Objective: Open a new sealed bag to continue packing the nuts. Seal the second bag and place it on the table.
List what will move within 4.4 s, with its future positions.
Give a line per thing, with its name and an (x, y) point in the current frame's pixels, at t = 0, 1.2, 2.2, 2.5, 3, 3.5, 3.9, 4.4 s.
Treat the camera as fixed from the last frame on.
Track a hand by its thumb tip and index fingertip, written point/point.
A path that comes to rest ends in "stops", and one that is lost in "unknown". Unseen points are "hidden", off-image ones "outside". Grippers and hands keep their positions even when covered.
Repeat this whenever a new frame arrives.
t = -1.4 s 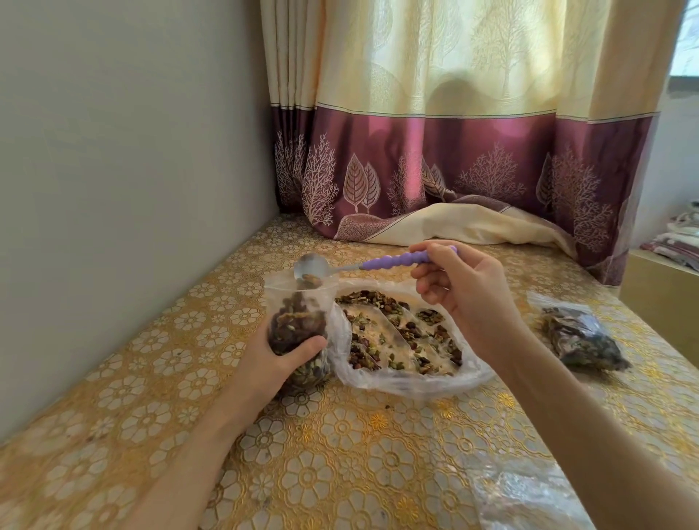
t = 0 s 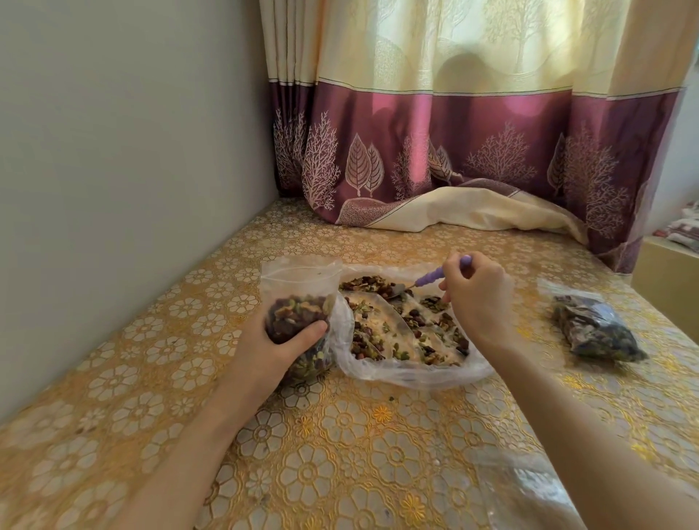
metal spoon with purple handle: (422, 281) (421, 262) (423, 265) (453, 311) (450, 319) hidden hidden hidden
clear zip bag full of nuts: (300, 325) (302, 325) (293, 324) (300, 323) (411, 353) (424, 326) (432, 332) (429, 373)
left hand: (328, 331)/(311, 302) (332, 339)/(312, 299) (322, 320)/(304, 294) (325, 323)/(315, 291) (441, 365)/(430, 322) (460, 368)/(426, 299) (449, 365)/(425, 309) (440, 363)/(436, 338)
right hand: (453, 252)/(442, 275) (478, 261)/(462, 264) (488, 268)/(471, 268) (501, 303)/(489, 314) (500, 293)/(499, 306) (495, 313)/(446, 298) (465, 338)/(452, 317) (441, 353)/(425, 334)

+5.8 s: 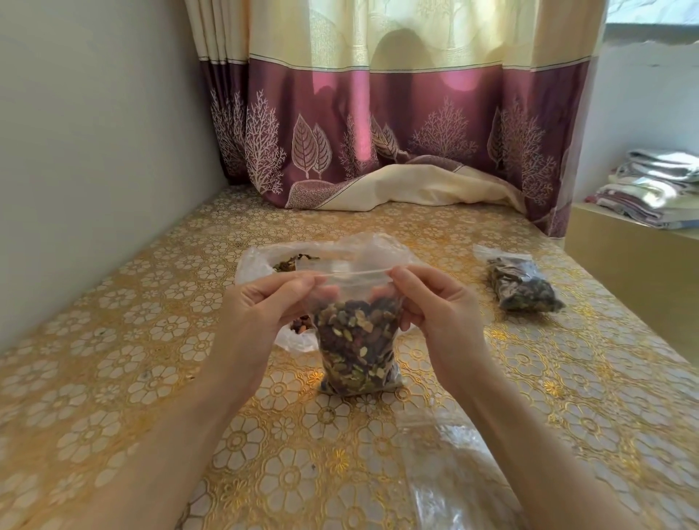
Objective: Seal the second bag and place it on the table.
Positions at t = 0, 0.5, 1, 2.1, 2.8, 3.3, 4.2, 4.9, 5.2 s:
clear zip bag full of nuts: (356, 332) (353, 339) (354, 340) (355, 350) (354, 351) (353, 345) (355, 335) (300, 254) (420, 229)
left hand: (317, 276)/(333, 274) (315, 281)/(331, 279) (324, 281)/(331, 285) (349, 294)/(352, 291) (360, 295)/(365, 291) (332, 292)/(334, 290) (340, 339)/(346, 305) (293, 272)/(289, 253) (276, 286)/(263, 244)
right hand: (390, 275)/(381, 278) (391, 277)/(389, 287) (382, 282)/(385, 288) (364, 292)/(363, 294) (356, 290)/(353, 293) (376, 285)/(374, 295) (397, 272)/(382, 286) (294, 296)/(309, 223) (411, 242)/(434, 208)

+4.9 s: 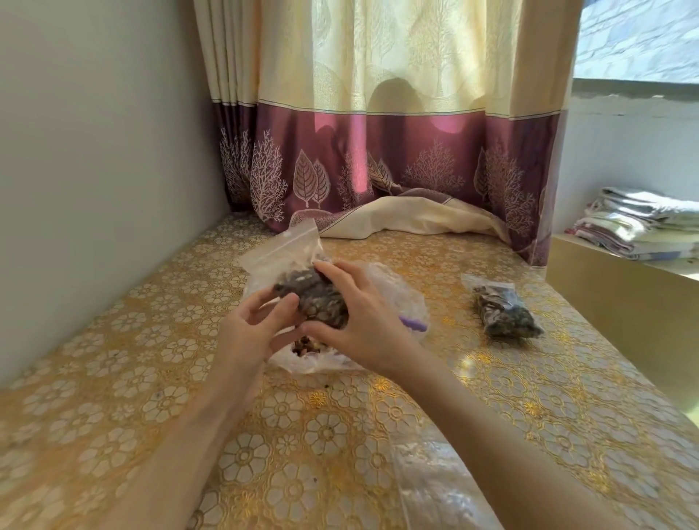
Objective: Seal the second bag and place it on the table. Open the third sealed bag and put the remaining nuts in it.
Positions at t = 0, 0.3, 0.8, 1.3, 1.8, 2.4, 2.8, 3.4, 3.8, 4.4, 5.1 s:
clear zip bag full of nuts: (305, 284) (412, 262) (441, 292) (451, 300) stops
clear zip bag, mostly empty: (441, 487) (441, 487) (441, 487) (441, 487) (456, 501) (367, 307) (338, 305) (338, 306) (333, 307) (365, 310) (345, 322)
left hand: (299, 302)/(294, 283) (281, 312)/(270, 274) (271, 330)/(252, 302) (273, 328)/(262, 302) (290, 335)/(283, 316) (337, 310)/(340, 309) (337, 318)/(338, 323) (343, 324)/(350, 346) (344, 330)/(347, 349) (361, 339)/(345, 354) (308, 312)/(311, 310)
right hand: (299, 322)/(313, 257) (404, 274)/(424, 243) (434, 291)/(458, 277) (438, 354)/(435, 354) (431, 404)/(436, 410) (380, 311)/(372, 294) (343, 333)/(334, 317) (347, 331)/(340, 339) (345, 331)/(338, 336) (404, 296)/(394, 294) (398, 310)/(406, 308)

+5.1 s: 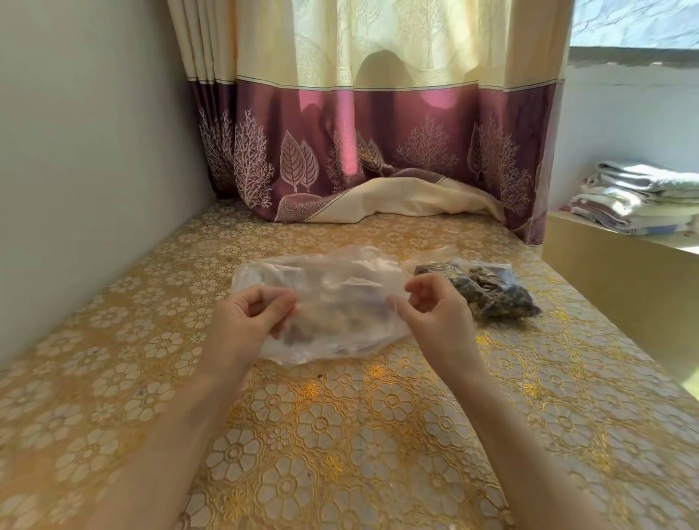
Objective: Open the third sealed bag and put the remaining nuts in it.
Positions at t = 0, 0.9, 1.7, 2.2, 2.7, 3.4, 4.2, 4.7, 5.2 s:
metal spoon with purple handle: (369, 296) (369, 296) (369, 296) (369, 296) (370, 297) (356, 261) (321, 264) (328, 258) (328, 260)
clear zip bag, mostly empty: (336, 308) (325, 312) (332, 332) (316, 322) (252, 290) (220, 275) (228, 283) (222, 278) (218, 276)
left hand: (296, 299)/(299, 298) (308, 303)/(265, 251) (347, 364)/(342, 301) (330, 345)/(316, 300) (267, 271)/(254, 257) (216, 251)/(227, 270) (226, 260)/(246, 281) (219, 255)/(240, 274) (211, 249)/(239, 269)
right hand: (391, 294)/(400, 291) (371, 325)/(366, 280) (346, 355)/(339, 327) (390, 298)/(384, 286) (408, 312)/(412, 308) (393, 243)/(387, 255) (356, 248)/(343, 260) (363, 240)/(357, 252) (352, 230)/(350, 249)

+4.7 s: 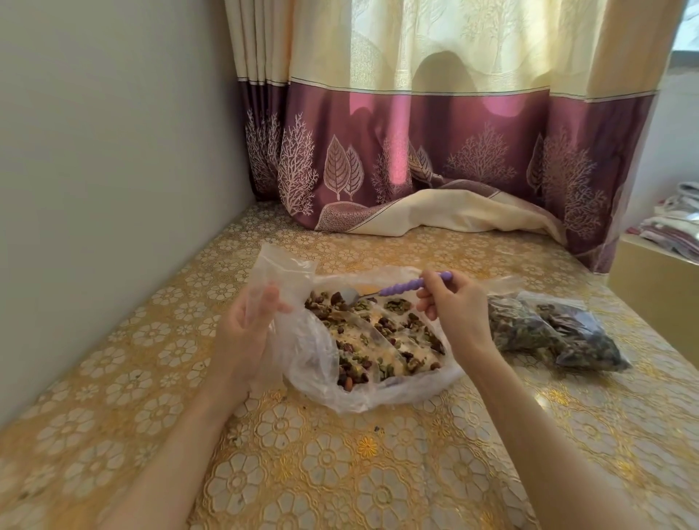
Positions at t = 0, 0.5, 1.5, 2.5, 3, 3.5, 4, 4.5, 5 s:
metal spoon with purple handle: (388, 291) (393, 297) (369, 302) (332, 268) (400, 261) (414, 318) (411, 328) (395, 329) (405, 322)
clear zip bag, mostly empty: (275, 309) (272, 309) (276, 311) (273, 307) (283, 312) (289, 318) stops
left hand: (275, 286)/(292, 302) (269, 282)/(292, 298) (274, 287)/(286, 295) (299, 303)/(280, 281) (300, 302)/(282, 279) (307, 309)/(288, 285) (310, 308)/(289, 290) (306, 311)/(290, 294) (309, 313)/(294, 294)
right hand: (426, 271)/(419, 285) (419, 262)/(417, 285) (401, 297)/(391, 303) (376, 253)/(366, 255) (457, 229)/(444, 247) (438, 261)/(432, 280) (436, 273)/(430, 293) (424, 281)/(418, 303) (444, 287)/(434, 306)

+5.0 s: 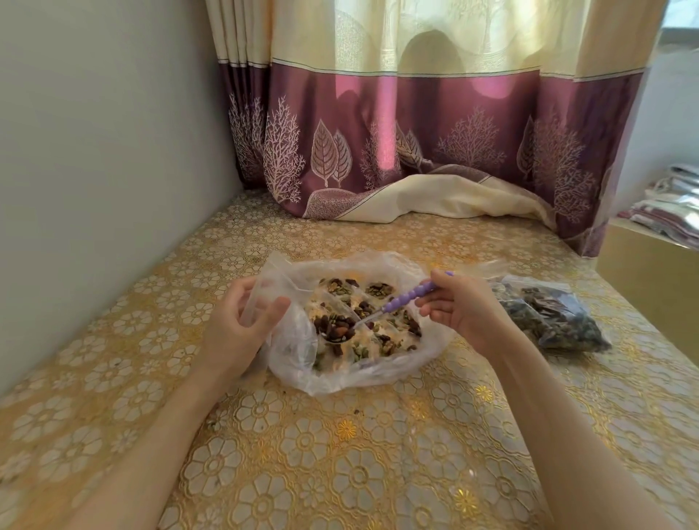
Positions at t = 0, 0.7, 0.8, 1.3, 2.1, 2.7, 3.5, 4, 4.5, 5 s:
metal spoon with purple handle: (388, 307) (345, 265) (334, 263) (379, 229) (421, 290) (381, 285) (380, 253) (330, 252) (397, 243) (411, 282)
left hand: (288, 299)/(275, 280) (305, 302)/(285, 282) (300, 303)/(285, 279) (284, 287)/(270, 270) (277, 283)/(272, 277) (280, 284)/(273, 277) (282, 287)/(277, 274) (286, 288)/(280, 278) (283, 286)/(274, 271) (290, 288)/(286, 276)
right hand: (427, 271)/(416, 291) (395, 224)/(383, 248) (381, 225)/(371, 246) (444, 196)/(422, 213) (459, 241)/(445, 266) (408, 261)/(400, 276) (421, 236)/(406, 252) (376, 219)/(366, 242) (450, 211)/(434, 233) (451, 257)/(432, 280)

